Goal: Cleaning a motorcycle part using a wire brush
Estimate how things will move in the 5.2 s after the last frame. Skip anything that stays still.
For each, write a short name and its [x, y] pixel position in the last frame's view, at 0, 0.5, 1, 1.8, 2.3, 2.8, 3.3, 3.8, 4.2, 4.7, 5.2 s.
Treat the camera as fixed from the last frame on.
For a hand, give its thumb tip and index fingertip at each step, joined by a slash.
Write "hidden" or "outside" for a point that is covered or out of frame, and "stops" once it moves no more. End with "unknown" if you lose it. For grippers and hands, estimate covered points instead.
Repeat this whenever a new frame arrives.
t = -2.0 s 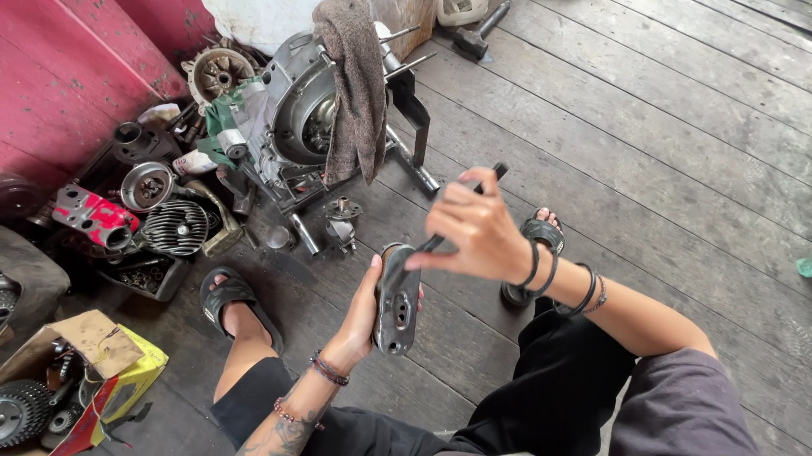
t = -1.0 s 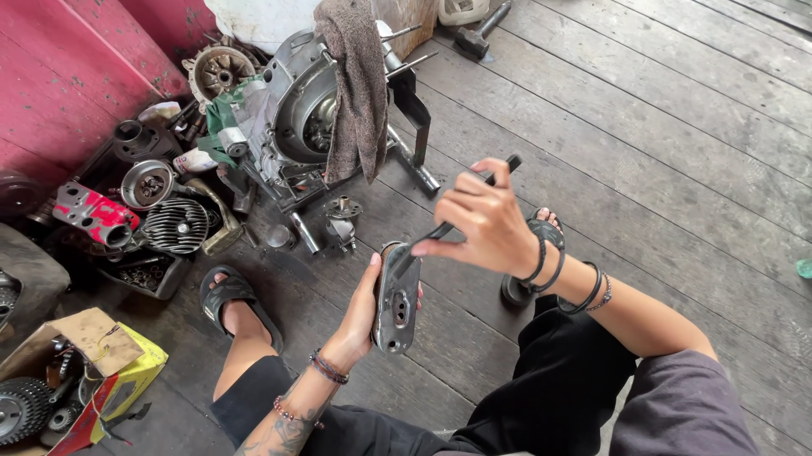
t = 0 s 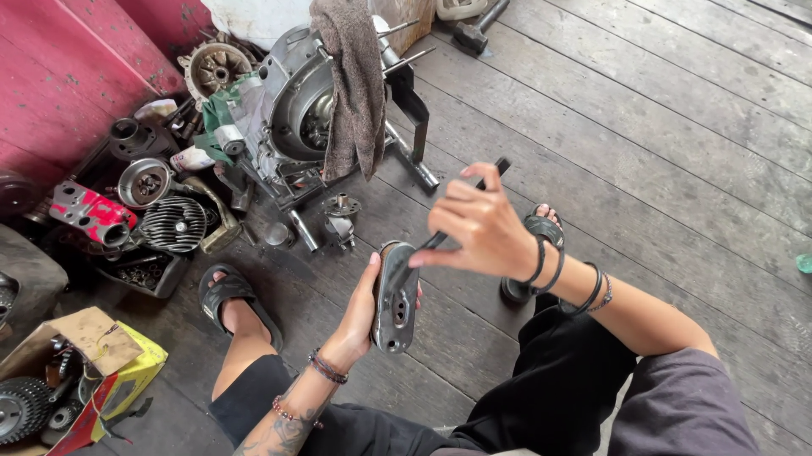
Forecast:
black wire brush: [448, 228] [464, 226] [454, 212] [439, 243] [451, 231] [443, 243] [455, 225] [445, 246] [447, 236] [453, 231] [449, 237]

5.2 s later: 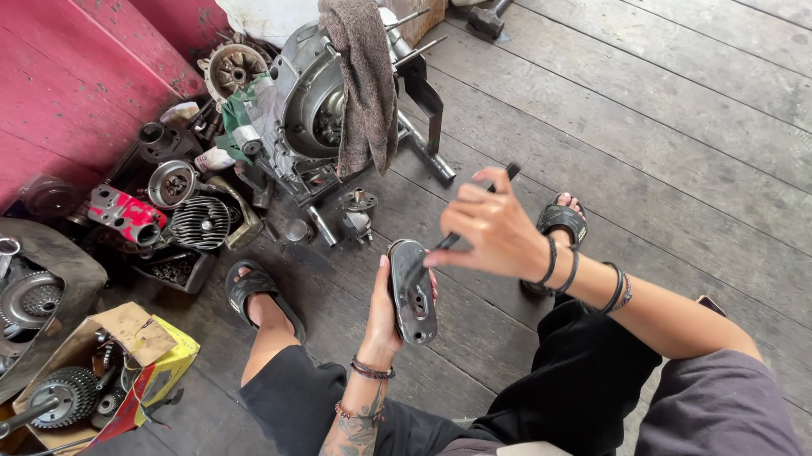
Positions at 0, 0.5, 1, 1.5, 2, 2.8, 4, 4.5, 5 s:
black wire brush: [459, 231] [459, 238] [471, 227] [461, 249] [469, 226] [459, 251] [466, 223] [454, 249] [468, 219]
left hand: [384, 258]/[431, 267] [383, 257]/[432, 267] [387, 258]/[434, 264] [388, 259]/[435, 262] [386, 259]/[433, 260] [386, 259]/[432, 264] [396, 261]/[434, 280] stops
right hand: [420, 261]/[451, 238] [420, 266]/[455, 242] [426, 263]/[461, 240] [422, 279]/[454, 253] [427, 263]/[459, 239] [419, 282]/[451, 254] [426, 267]/[456, 233] [419, 289]/[445, 257] [429, 257]/[459, 224]

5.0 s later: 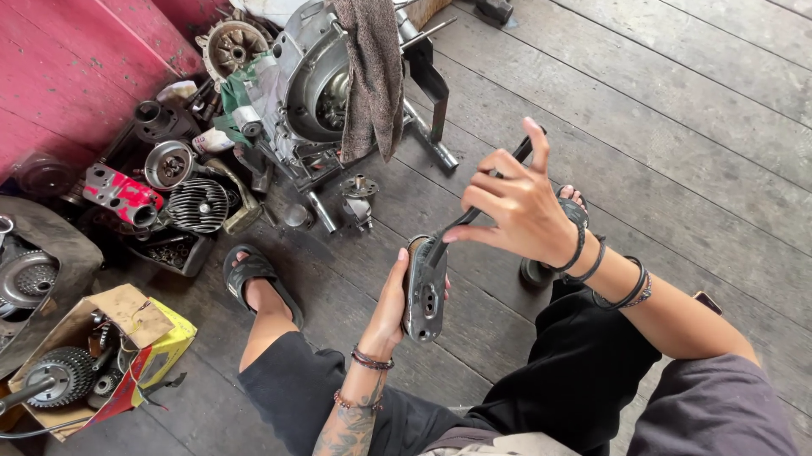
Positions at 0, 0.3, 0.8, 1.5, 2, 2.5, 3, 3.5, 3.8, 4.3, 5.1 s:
oval metal air filter: [425, 289] [428, 286] [422, 257] [412, 267] [414, 268] [417, 272] [417, 272] [414, 272] [418, 277] [413, 273] [419, 270]
black wire brush: [477, 206] [475, 211] [495, 228] [475, 225] [475, 233] [472, 253] [480, 239] [475, 265] [475, 259] [478, 249] [474, 256]
left hand: [406, 250]/[443, 263] [407, 247]/[448, 263] [394, 223]/[432, 248] [379, 240]/[431, 262] [380, 245]/[423, 257] [382, 246]/[414, 269] [381, 249]/[425, 263] [381, 248]/[432, 267] [384, 252]/[422, 258] [377, 249]/[432, 269] [380, 249]/[419, 233]
right hand: [435, 244]/[468, 212] [435, 248]/[474, 214] [433, 267]/[480, 232] [430, 260]/[476, 229] [423, 273]/[467, 243] [426, 282]/[468, 258] [434, 267]/[479, 249] [425, 289]/[471, 270] [430, 281]/[476, 266] [429, 277]/[479, 264] [436, 278]/[475, 266]

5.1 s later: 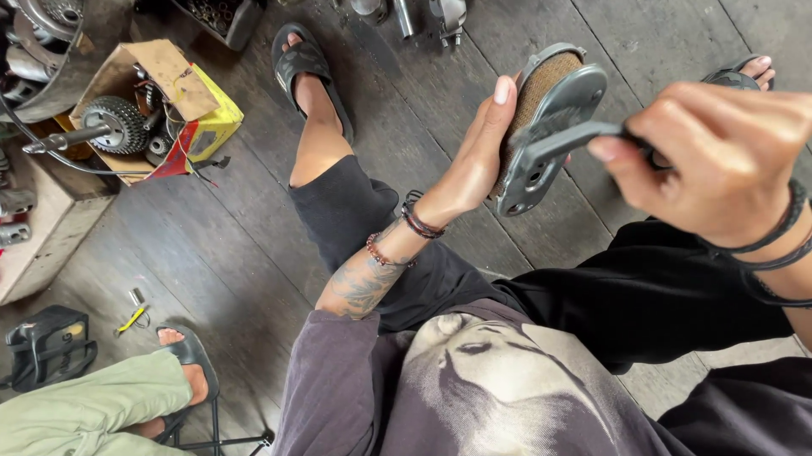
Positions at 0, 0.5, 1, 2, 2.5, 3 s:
oval metal air filter: [549, 132] [551, 132] [545, 130] [529, 121] [538, 124] [531, 126]
black wire brush: [660, 139] [653, 145] [646, 152] [673, 134] [661, 160] hidden
left hand: [508, 82]/[568, 71] [508, 82]/[564, 74] [498, 79]/[540, 117] [477, 78]/[541, 84] [488, 83]/[557, 90] [483, 62]/[584, 79]
right hand: [582, 156]/[642, 154] [578, 158]/[644, 160] [570, 159]/[640, 166] [611, 123]/[672, 142] [594, 139]/[663, 162] [751, 49]/[760, 46]

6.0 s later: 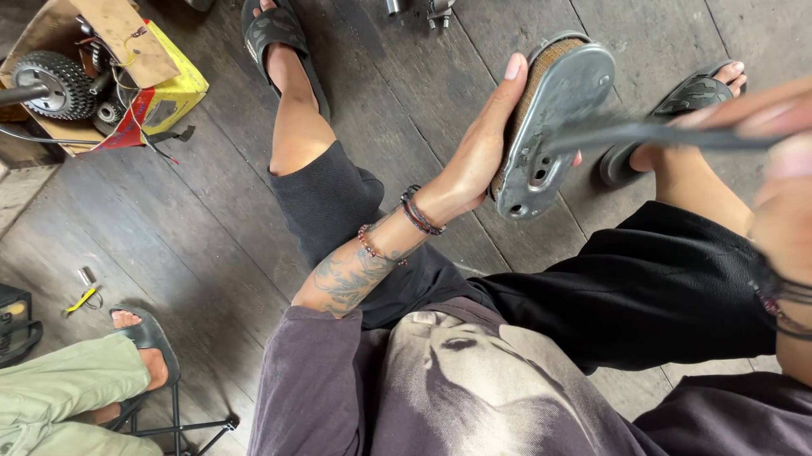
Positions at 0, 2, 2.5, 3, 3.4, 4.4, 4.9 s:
oval metal air filter: [553, 127] [562, 145] [569, 162] [563, 169] stops
black wire brush: [704, 137] [718, 161] [724, 173] [699, 209] [711, 190] [710, 193] [696, 212]
left hand: [514, 67]/[545, 71] [535, 78]/[593, 147] [562, 95]/[586, 171] [563, 106]/[592, 164] [563, 100]/[576, 169] [556, 102]/[589, 162] [555, 96]/[580, 174]
right hand: [748, 168]/[723, 146] [783, 216]/[749, 185] [716, 123]/[727, 151] [722, 190]/[719, 190] [694, 148]/[729, 178] [758, 227]/[726, 210] [746, 185]/[754, 189]

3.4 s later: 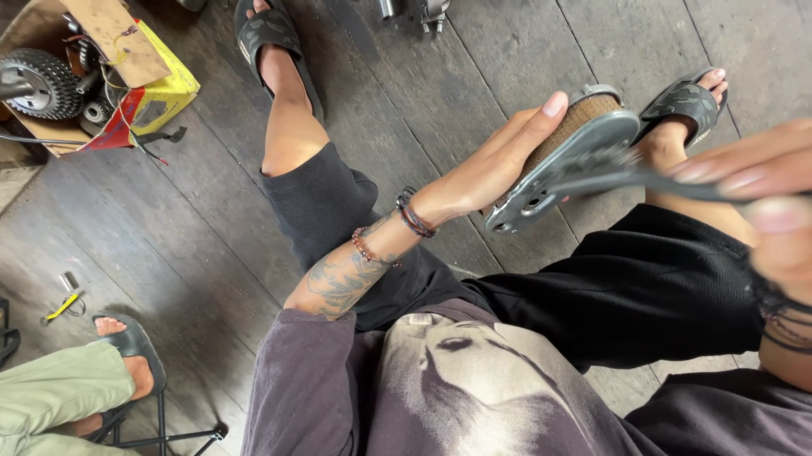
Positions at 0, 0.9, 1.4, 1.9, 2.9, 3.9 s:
oval metal air filter: [563, 162] [561, 163] [561, 163] [559, 162] [561, 185] [565, 181]
black wire brush: [698, 190] [701, 189] [687, 209] [684, 200] [679, 180] [703, 169]
left hand: [561, 98]/[572, 166] [554, 99]/[585, 159] [554, 93]/[577, 171] [551, 94]/[580, 183] [571, 115]/[583, 209] [572, 114]/[590, 203]
right hand: [681, 149]/[714, 177] [747, 221]/[716, 206] [734, 182]/[741, 186] unknown

